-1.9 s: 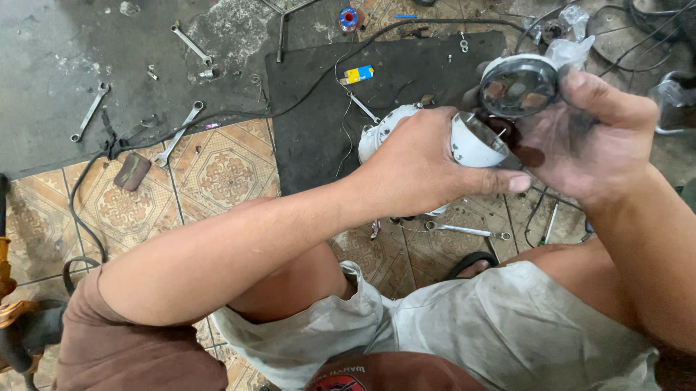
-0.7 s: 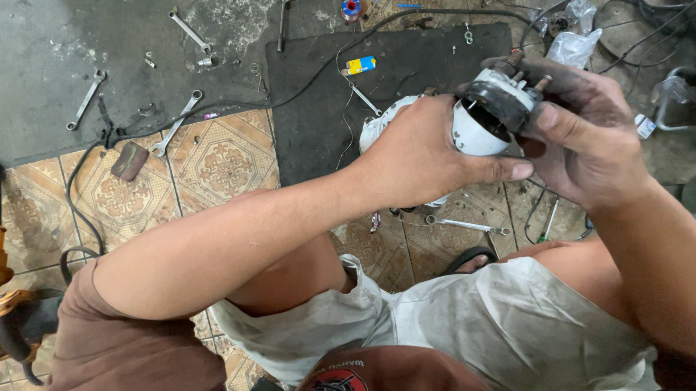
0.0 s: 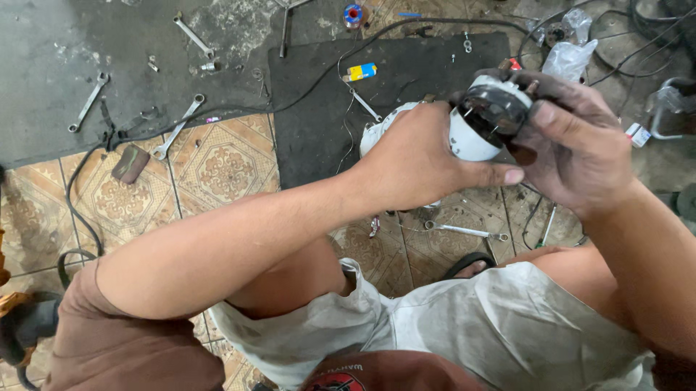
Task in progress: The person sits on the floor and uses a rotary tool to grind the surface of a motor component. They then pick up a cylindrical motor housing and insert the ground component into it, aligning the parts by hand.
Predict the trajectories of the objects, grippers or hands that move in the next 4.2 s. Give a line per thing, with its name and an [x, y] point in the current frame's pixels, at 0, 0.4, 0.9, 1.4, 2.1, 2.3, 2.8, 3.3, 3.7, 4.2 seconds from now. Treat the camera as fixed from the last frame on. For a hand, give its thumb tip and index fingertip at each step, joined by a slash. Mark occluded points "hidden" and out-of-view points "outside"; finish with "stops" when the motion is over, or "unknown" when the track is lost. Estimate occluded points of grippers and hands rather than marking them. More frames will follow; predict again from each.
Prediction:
white cylindrical motor housing: [470, 140] [463, 142] [453, 154] [444, 169] [441, 171] [440, 171] [438, 168] [479, 191] [511, 210] [511, 203]
round black and white end cap with terminal bolts: [497, 103] [491, 111] [499, 139] [496, 172] [491, 184] [487, 185] [481, 188] [486, 190] [471, 179] [467, 180]
left hand: [518, 185]/[474, 145] [513, 184]/[484, 109] [481, 185]/[479, 111] [472, 185]/[498, 116] [479, 185]/[502, 123] [479, 188]/[502, 124] [478, 184]/[500, 126] [476, 180]/[499, 125] [475, 174]/[490, 124] [470, 177]/[488, 124]
right hand: [546, 109]/[504, 86] [513, 138]/[508, 81] [501, 187]/[520, 92] [479, 214]/[518, 134] [467, 223]/[516, 147] [461, 224]/[511, 151] [460, 223]/[503, 156] [460, 236]/[522, 150] [476, 210]/[512, 138] [475, 211]/[505, 138]

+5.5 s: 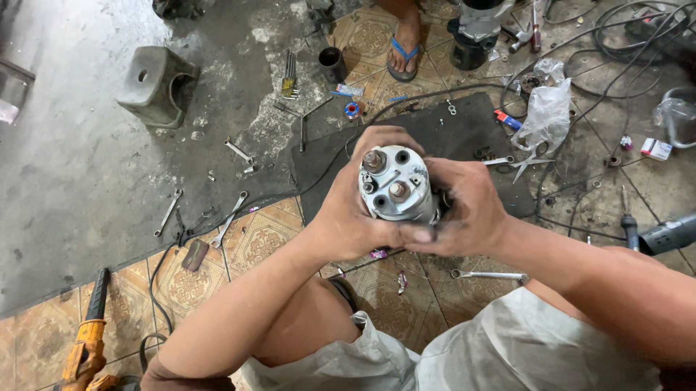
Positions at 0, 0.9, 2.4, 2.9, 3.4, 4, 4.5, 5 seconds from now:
white cylindrical motor housing: [424, 209] [432, 191] [437, 193] [433, 196] [432, 195] [439, 193] [442, 187] [444, 203]
round black and white end cap with terminal bolts: [393, 180] [379, 168] [385, 170] [383, 166] [388, 168] [394, 183] [398, 175] [401, 194]
left hand: [422, 238]/[407, 148] [377, 206]/[372, 137] [376, 206]/[382, 146] [365, 187]/[382, 145] [378, 196]/[388, 147] [398, 229]/[388, 153] [412, 226]/[395, 140] [441, 224]/[428, 162]
right hand: [401, 231]/[405, 180] [420, 221]/[429, 153] [423, 225]/[435, 165] [424, 235]/[442, 177] [426, 234]/[445, 174] [422, 222]/[434, 161] [418, 218]/[430, 156] [427, 223]/[422, 170]

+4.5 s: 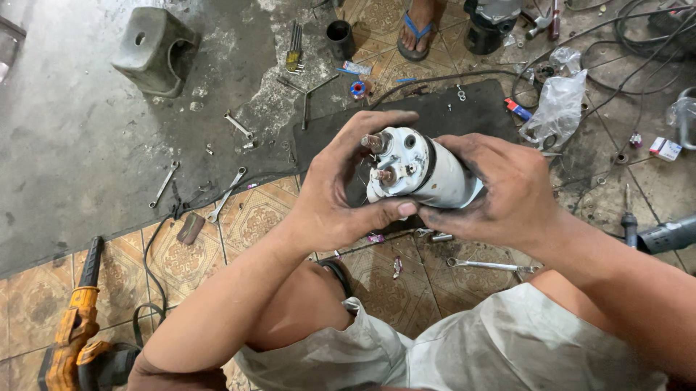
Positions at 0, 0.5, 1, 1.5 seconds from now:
white cylindrical motor housing: [448, 177] [449, 194] [401, 200] [399, 194]
round black and white end cap with terminal bolts: [402, 162] [404, 182] [428, 205] [424, 198]
left hand: [414, 218]/[402, 123] [445, 216]/[436, 149] [440, 226]/[434, 162] [431, 226]/[429, 164]
right hand: [421, 208]/[439, 143] [429, 213]/[428, 157] [438, 251]/[432, 155] [431, 235]/[419, 159]

